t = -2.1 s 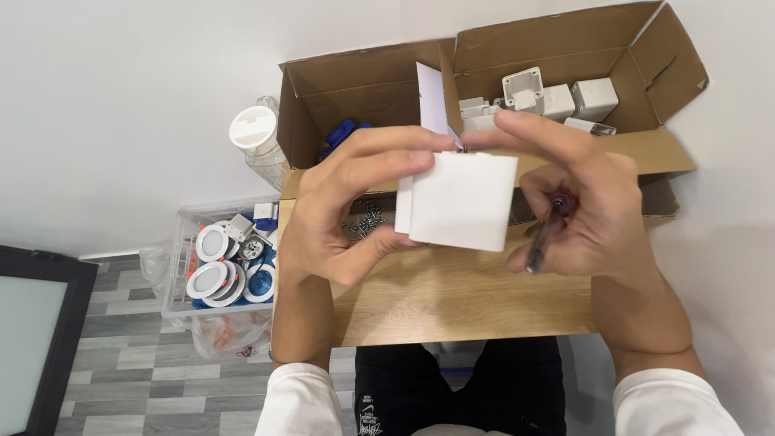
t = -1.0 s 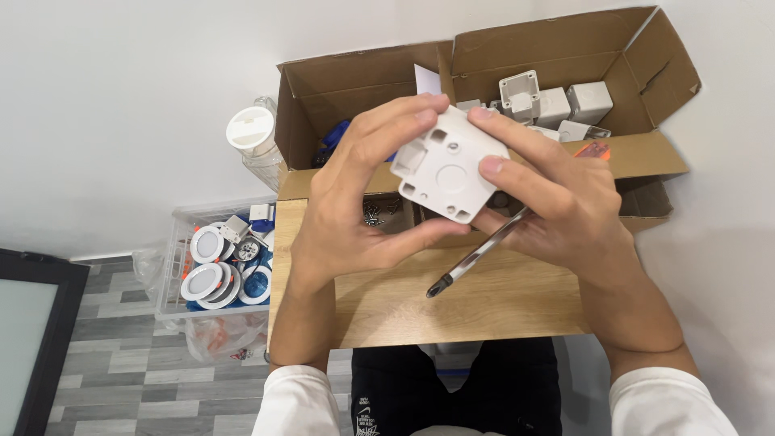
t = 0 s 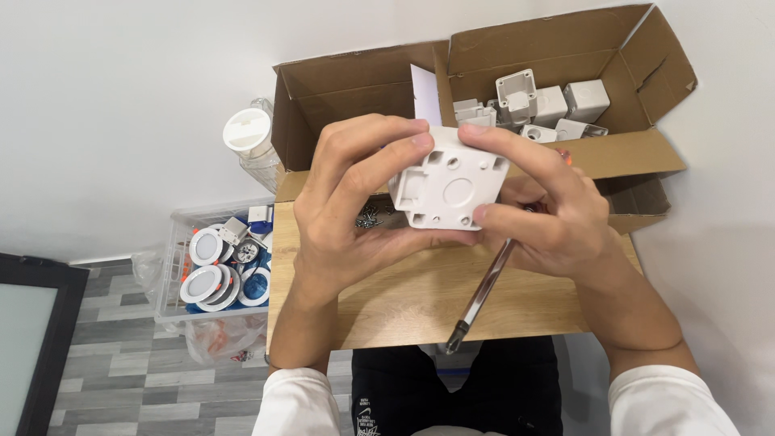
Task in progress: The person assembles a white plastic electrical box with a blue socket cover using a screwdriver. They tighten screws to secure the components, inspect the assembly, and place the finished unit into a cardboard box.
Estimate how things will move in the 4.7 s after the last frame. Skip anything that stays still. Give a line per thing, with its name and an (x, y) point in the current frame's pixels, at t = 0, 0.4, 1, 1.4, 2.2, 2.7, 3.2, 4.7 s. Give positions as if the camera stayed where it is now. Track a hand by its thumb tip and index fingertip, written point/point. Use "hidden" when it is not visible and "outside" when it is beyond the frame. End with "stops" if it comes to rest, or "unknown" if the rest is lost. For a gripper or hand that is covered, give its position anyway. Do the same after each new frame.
white plastic box base: (449, 179) (448, 180) (447, 181) (447, 180) (447, 181) (447, 181) (445, 180) (505, 138)
orange-handled screwdriver: (511, 242) (506, 246) (509, 245) (511, 247) (512, 246) (512, 249) (509, 248) (570, 192)
left hand: (476, 236)/(422, 141) (475, 234)/(422, 144) (474, 235)/(422, 142) (475, 236)/(421, 140) (471, 232)/(420, 145) (471, 233)/(420, 147) (475, 233)/(419, 141) (460, 172)/(453, 149)
right hand: (484, 207)/(486, 215) (480, 194)/(477, 207) (481, 193)/(479, 211) (476, 200)/(478, 214) (478, 196)/(478, 214) (467, 195)/(478, 213) (473, 191)/(483, 216) (515, 178)/(528, 101)

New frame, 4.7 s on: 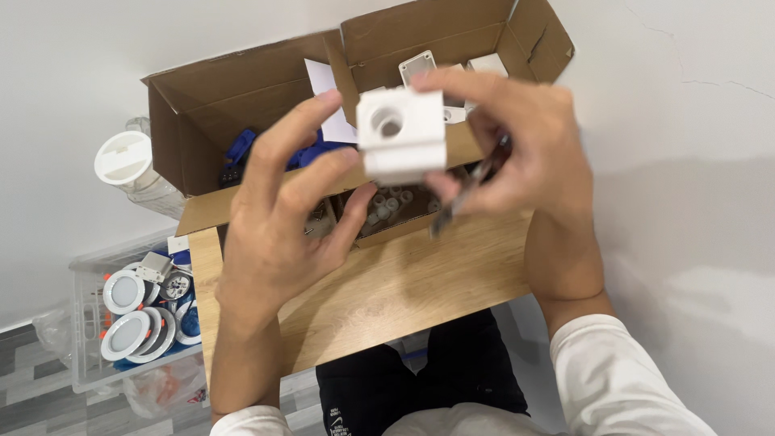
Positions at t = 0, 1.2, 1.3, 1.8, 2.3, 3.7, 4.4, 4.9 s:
white plastic box base: (402, 133) (422, 115) (419, 117) (458, 105) hidden hidden hidden hidden
orange-handled screwdriver: (482, 173) (456, 91) (451, 98) (408, 201) (438, 264) (370, 278) stops
white box with blue socket cover: hidden hidden hidden hidden (280, 226) (279, 267) (371, 341) (375, 339)
left hand: (367, 174)/(349, 153) (352, 177)/(330, 162) (356, 182)/(336, 172) (235, 168)/(221, 164) (233, 190)/(223, 188) (259, 269)/(261, 262) (335, 337)/(342, 315) (376, 346)/(373, 331)
right hand: (427, 169)/(422, 88) (439, 102)/(431, 98) (429, 115)/(432, 106) (401, 216)/(376, 209) (456, 274)/(416, 266) (501, 296)/(497, 289) (373, 365)/(366, 322) (375, 355)/(368, 314)

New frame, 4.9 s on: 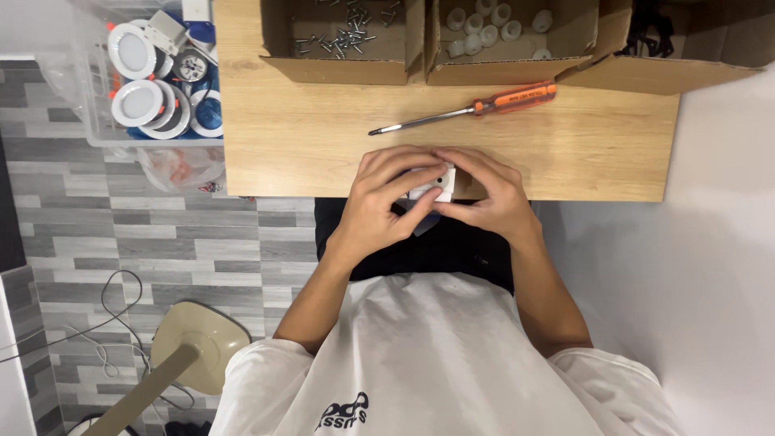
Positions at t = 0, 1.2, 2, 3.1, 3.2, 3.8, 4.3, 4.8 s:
white rubber grommet: (440, 179) (439, 178) (438, 179) (441, 176) (440, 175) (440, 123) hidden hidden
left hand: (442, 190)/(446, 171) (452, 189)/(445, 166) (451, 190)/(440, 168) (446, 184)/(450, 164) (447, 183)/(453, 161) (458, 138)/(443, 123) (475, 52)/(462, 58) (464, 206)/(473, 202)
right hand: (429, 200)/(440, 152) (428, 195)/(441, 149) (426, 195)/(440, 149) (426, 194)/(440, 149) (427, 196)/(443, 149) (426, 200)/(443, 148) (425, 204)/(441, 152) (511, 129)/(531, 96)

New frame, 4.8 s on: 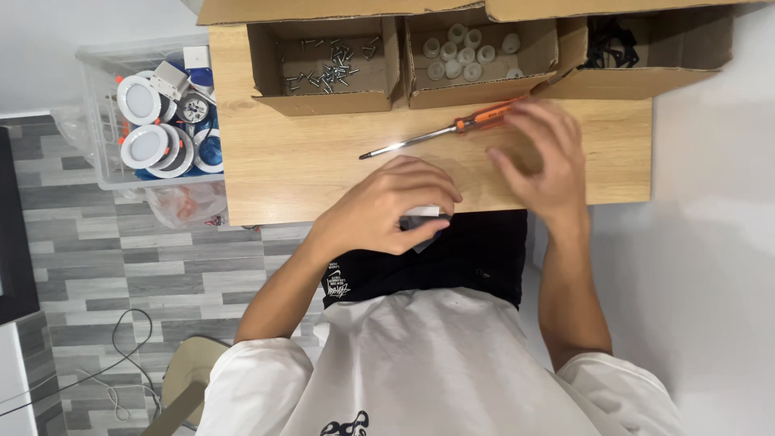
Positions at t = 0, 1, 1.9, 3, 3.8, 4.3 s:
orange-handled screwdriver: (451, 130) (491, 148) (518, 194) (513, 206) stops
white box with blue socket cover: (415, 208) (357, 185) (388, 177) stops
left hand: (449, 222)/(457, 217) (374, 212)/(369, 172) (416, 194)/(398, 159) stops
right hand: (490, 147)/(504, 116) (548, 157)/(556, 147) (604, 194)/(593, 188) (561, 207)/(560, 202) (556, 199)/(552, 194) (562, 190)/(547, 190)

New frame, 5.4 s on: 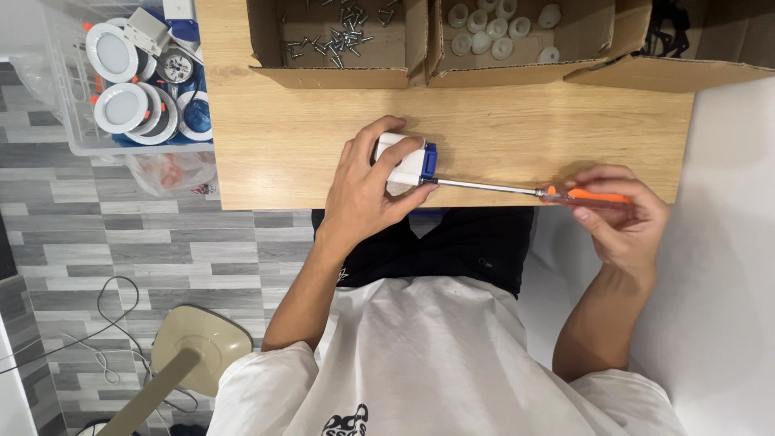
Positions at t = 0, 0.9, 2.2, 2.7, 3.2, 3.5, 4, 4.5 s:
left hand: (435, 183)/(417, 141) (435, 184)/(416, 142) (418, 184)/(418, 142) stops
right hand: (575, 210)/(591, 192) (587, 194)/(582, 187) (584, 203)/(588, 193) (605, 195)/(584, 193) (577, 216)/(602, 200) (590, 197)/(586, 191) (594, 210)/(584, 184) (580, 222)/(599, 218)

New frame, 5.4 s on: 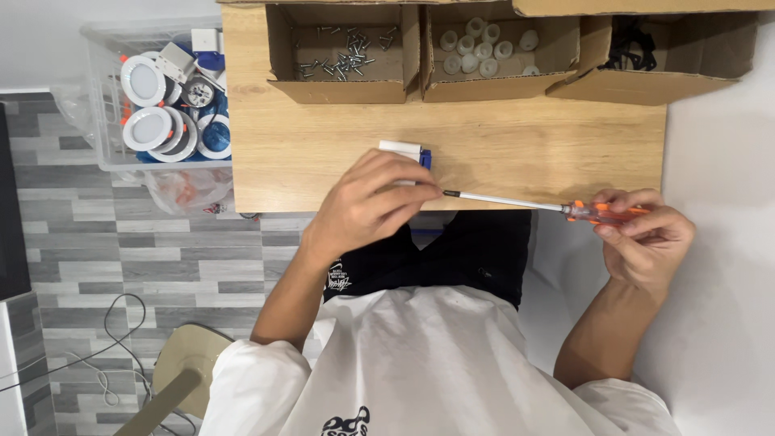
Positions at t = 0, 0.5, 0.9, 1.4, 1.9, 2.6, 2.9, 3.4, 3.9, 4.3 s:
orange-handled screwdriver: (557, 207) (566, 205) (563, 197) (556, 197) (540, 202) (532, 204) stops
white box with blue socket cover: (404, 162) (404, 162) (406, 167) (406, 174) stops
small metal screw: (438, 191) (369, 65) hidden hidden hidden hidden hidden hidden hidden hidden
left hand: (428, 196)/(435, 194) (362, 75)/(363, 70) (437, 194)/(420, 139) (429, 196)/(420, 168) (433, 196)/(427, 173) stops
right hand: (601, 231)/(627, 235) (606, 228)/(631, 232) (625, 210)/(627, 199) (625, 205)/(622, 198) (605, 210)/(603, 199) (588, 209)/(589, 199) (574, 206)/(569, 203) (567, 213)/(575, 200) (597, 189)/(577, 183) (574, 204)/(585, 192)

